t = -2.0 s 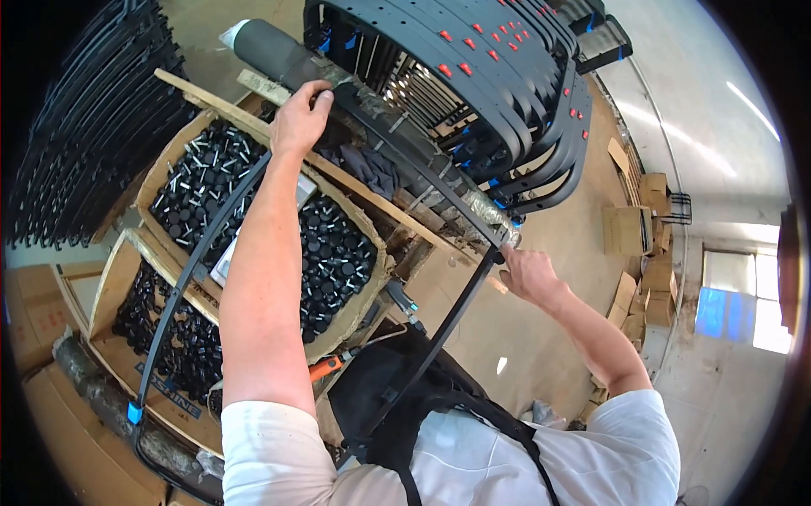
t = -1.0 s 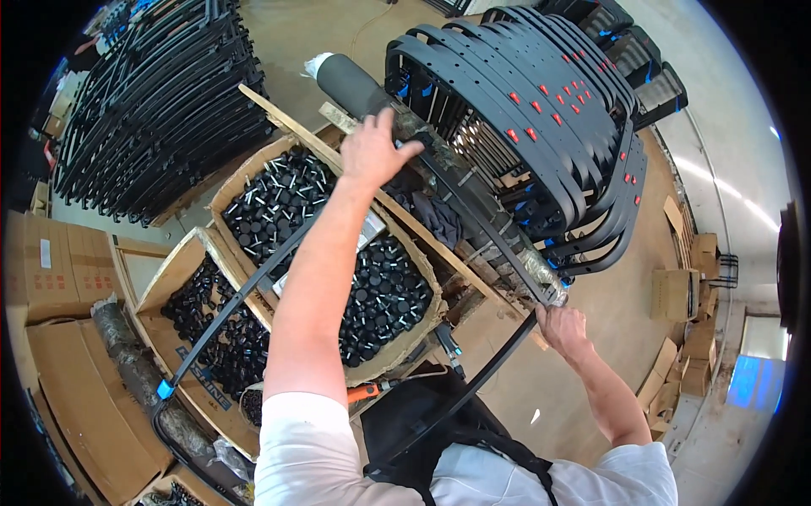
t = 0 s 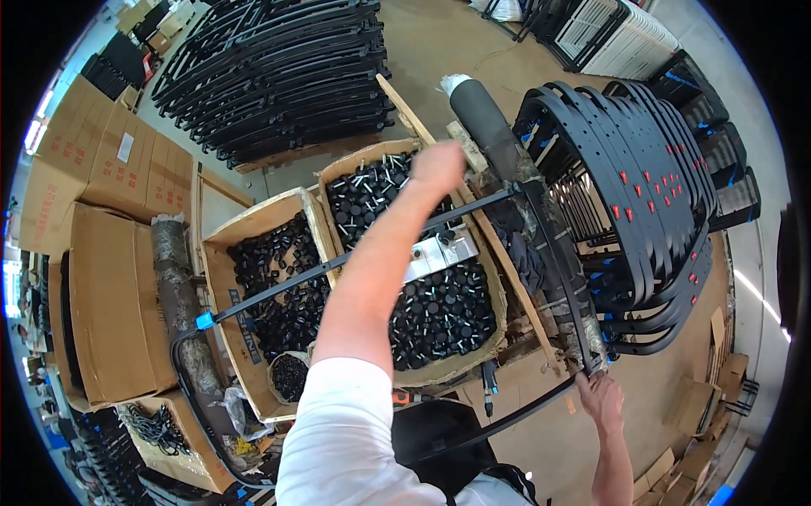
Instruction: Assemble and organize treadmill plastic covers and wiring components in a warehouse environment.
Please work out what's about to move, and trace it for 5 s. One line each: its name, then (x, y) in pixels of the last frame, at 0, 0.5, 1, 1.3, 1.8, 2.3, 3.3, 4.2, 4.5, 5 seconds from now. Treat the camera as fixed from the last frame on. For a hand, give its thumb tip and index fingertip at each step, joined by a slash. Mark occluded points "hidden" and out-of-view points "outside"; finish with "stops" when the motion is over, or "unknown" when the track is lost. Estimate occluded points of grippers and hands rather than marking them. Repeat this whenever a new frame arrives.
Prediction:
black tubular treadmill frame with blue clips: (399, 344) (402, 342) (399, 340) (394, 341) (337, 366) (327, 374) (351, 368) (341, 374) (345, 375) (332, 381)
black round threaded leveling foot: hidden hidden (423, 189) (437, 237) (368, 260) (336, 254) (332, 243) hidden hidden (337, 244)
black round threaded leveling foot: hidden hidden hidden (424, 248) (366, 366) (344, 412) (416, 460) (428, 448) (437, 452) (435, 450)
left hand: (466, 167)/(462, 160) (421, 185)/(422, 173) (432, 189)/(416, 183) (439, 252)/(423, 233) (363, 368)/(364, 352) (348, 416)/(346, 397) (417, 468)/(415, 451) (428, 460)/(433, 448) (438, 459)/(444, 451) (434, 460)/(440, 446)
right hand: (589, 378)/(596, 387) (586, 380)/(596, 390) (587, 374)/(597, 387) (498, 297)/(509, 275) (374, 273)/(365, 252) (349, 256)/(334, 248) (315, 238)/(327, 219) (331, 248)/(339, 232) (333, 252)/(354, 238) (321, 241)/(352, 225)

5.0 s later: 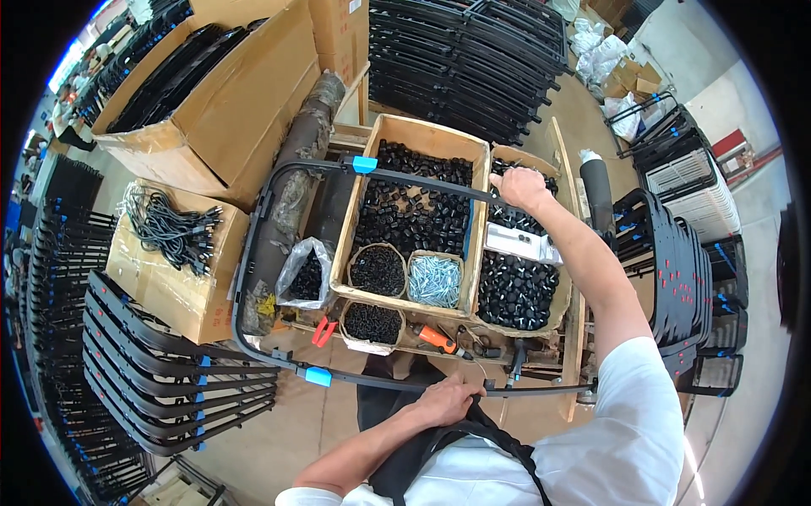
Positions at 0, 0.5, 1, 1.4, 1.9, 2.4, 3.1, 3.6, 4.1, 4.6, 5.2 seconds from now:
black tubular treadmill frame with blue clips: (433, 285) (432, 288) (422, 289) (442, 285) (421, 289) (413, 294) (434, 289) (441, 284) (408, 290) (417, 289) (422, 285)
black round threaded leveling foot: (495, 191) (505, 187) (493, 187) (526, 191) (499, 190) (488, 193) hidden hidden hidden hidden hidden
right hand: (492, 181)/(511, 187) (496, 185)/(510, 183) (491, 186)/(503, 177) (507, 187)/(518, 180) (495, 187)/(512, 184) (497, 186)/(511, 181) (506, 190)/(520, 179) (517, 199)/(520, 177) stops

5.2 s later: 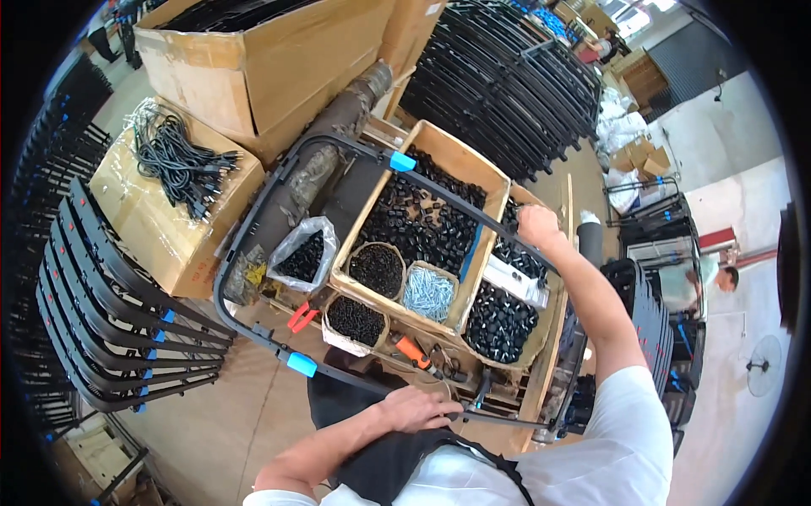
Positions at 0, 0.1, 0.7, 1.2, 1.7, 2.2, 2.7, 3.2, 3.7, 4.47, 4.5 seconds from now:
black tubular treadmill frame with blue clips: (422, 295) (418, 296) (423, 300) (424, 320) (410, 295) (405, 280) (427, 281) (430, 284) (432, 284) (436, 289) (436, 289)
black round threaded leveling foot: (452, 415) (451, 414) (460, 412) (444, 400) (444, 400) (444, 400) (444, 400) (444, 400) (444, 400) hidden hidden
black power cord with exposed wire ends: hidden hidden hidden hidden (176, 162) (161, 120) (116, 205) (330, 370) (338, 362) (378, 405) (381, 408)
left hand: (447, 422)/(457, 408) (446, 426)/(458, 411) (454, 419)/(466, 402) (408, 382)/(431, 356) (186, 137)/(183, 143) (181, 107)/(183, 113) (107, 180)/(120, 181) (334, 380)/(335, 370) (332, 380)/(329, 378) (369, 399)/(371, 416) (376, 406)/(375, 424)
right hand: (524, 234)/(523, 231) (526, 234)/(526, 232) (503, 221)/(513, 225) (477, 306)/(481, 293) (457, 396)/(475, 404) (458, 428)/(476, 409) (468, 430)/(473, 424) (464, 414)/(468, 406) (460, 408)/(465, 403) (458, 319)/(444, 320) (470, 321)/(458, 322)

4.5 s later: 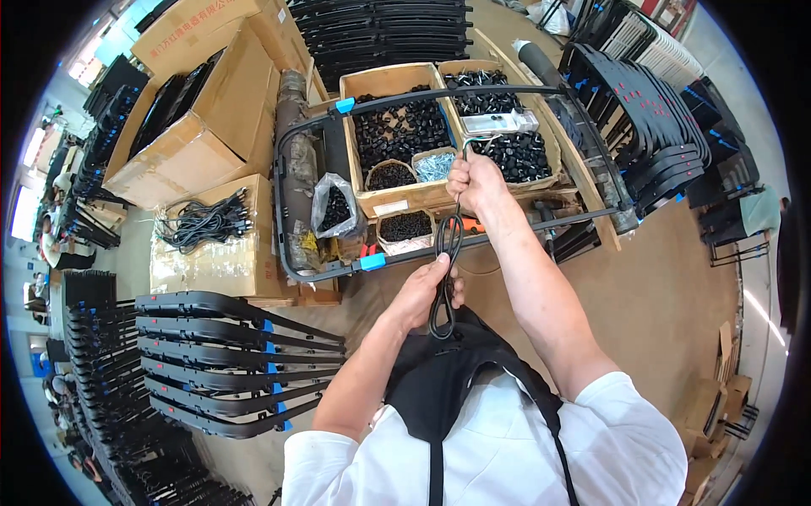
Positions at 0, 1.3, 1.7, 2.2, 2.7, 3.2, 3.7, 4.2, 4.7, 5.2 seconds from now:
black power cord with exposed wire ends: (446, 259) (430, 257) (421, 323) (394, 328) (369, 332) (355, 322) (347, 320) (339, 322) stops
left hand: (436, 253)/(449, 272) (371, 350)/(345, 327) (398, 344)/(363, 310) (348, 309)/(366, 303) (342, 306)/(353, 308) (335, 295)/(345, 297) (331, 296)/(338, 301) (328, 298)/(335, 304) (329, 307)/(338, 313) (327, 303)/(334, 307)
right hand: (457, 154)/(447, 159) (453, 252)/(433, 271) (433, 326)/(422, 337) (403, 333)/(407, 340) (359, 316)/(361, 330) (348, 307)/(350, 318) (341, 306)/(341, 319) (338, 312)/(337, 325) stops

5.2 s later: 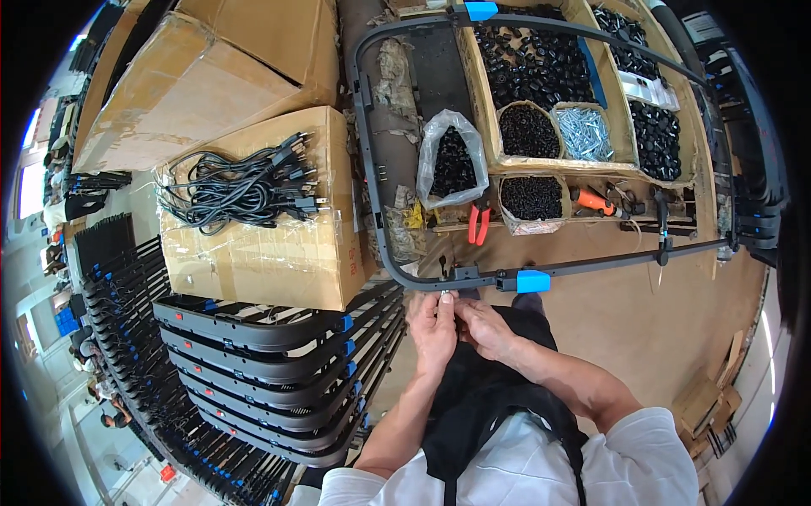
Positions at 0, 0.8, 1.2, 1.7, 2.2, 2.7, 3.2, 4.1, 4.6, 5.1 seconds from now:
black power cord with exposed wire ends: (456, 316) (461, 309) (455, 304) (457, 297) (452, 269) (434, 249) (435, 242) (444, 241) (447, 244) (448, 258)
small black strain relief clip: hidden hidden hidden hidden hidden hidden hidden (452, 163) (486, 197) (467, 276)
left hand: (444, 293)/(451, 295) (448, 284)/(459, 288) (454, 328)/(447, 316) (462, 317)/(469, 320) (448, 321)/(455, 313) (444, 294)/(452, 289) (449, 284)/(454, 282) (454, 278)/(461, 275) (453, 275)/(459, 275) (448, 275)/(450, 277)
right hand: (454, 296)/(449, 314) (466, 292)/(454, 301) (455, 279)/(451, 293) (464, 256)/(478, 249) (467, 160)/(462, 172) (417, 198)/(424, 209) (413, 207)/(417, 212) (460, 174)/(462, 165) (497, 201)/(492, 199) (477, 274)/(470, 272)

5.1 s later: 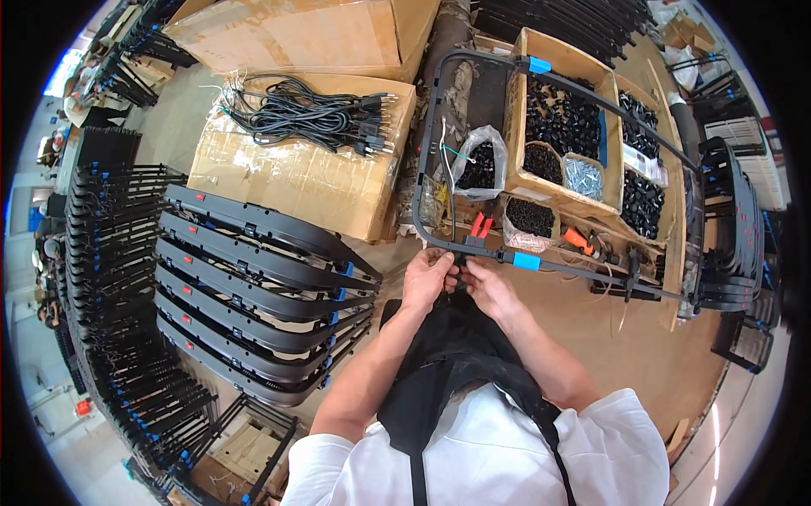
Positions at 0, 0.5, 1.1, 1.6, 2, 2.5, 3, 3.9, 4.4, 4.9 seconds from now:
black power cord with exposed wire ends: (452, 240) (452, 245) (441, 263) (440, 264) (440, 265) (442, 268) (457, 247) (443, 242) (435, 241) (448, 230)
small black strain relief clip: (461, 263) (450, 262) (441, 264) (441, 264) (441, 264) (442, 267) (448, 264) (444, 260) (442, 255) (451, 250)
red-handled pliers: (482, 224) (482, 224) (482, 224) (482, 224) (482, 224) (482, 224) (485, 221) (463, 292) (464, 297) (454, 293)
left hand: (449, 253)/(448, 258) (451, 264)/(453, 269) (442, 270)/(443, 263) (442, 268)/(445, 263) (441, 269)/(444, 264) (438, 270)/(441, 270) (440, 270)/(445, 274) (442, 261)/(448, 267) (435, 259)/(441, 261) (466, 220)/(454, 215)
right hand: (471, 262)/(465, 261) (459, 261)/(451, 257) (447, 259)/(443, 255) (451, 266)/(445, 257) (450, 269)/(440, 264) (447, 273)/(443, 266) (470, 229)/(493, 224) (462, 311)/(472, 273) (460, 317)/(471, 267) (447, 311)/(460, 270)

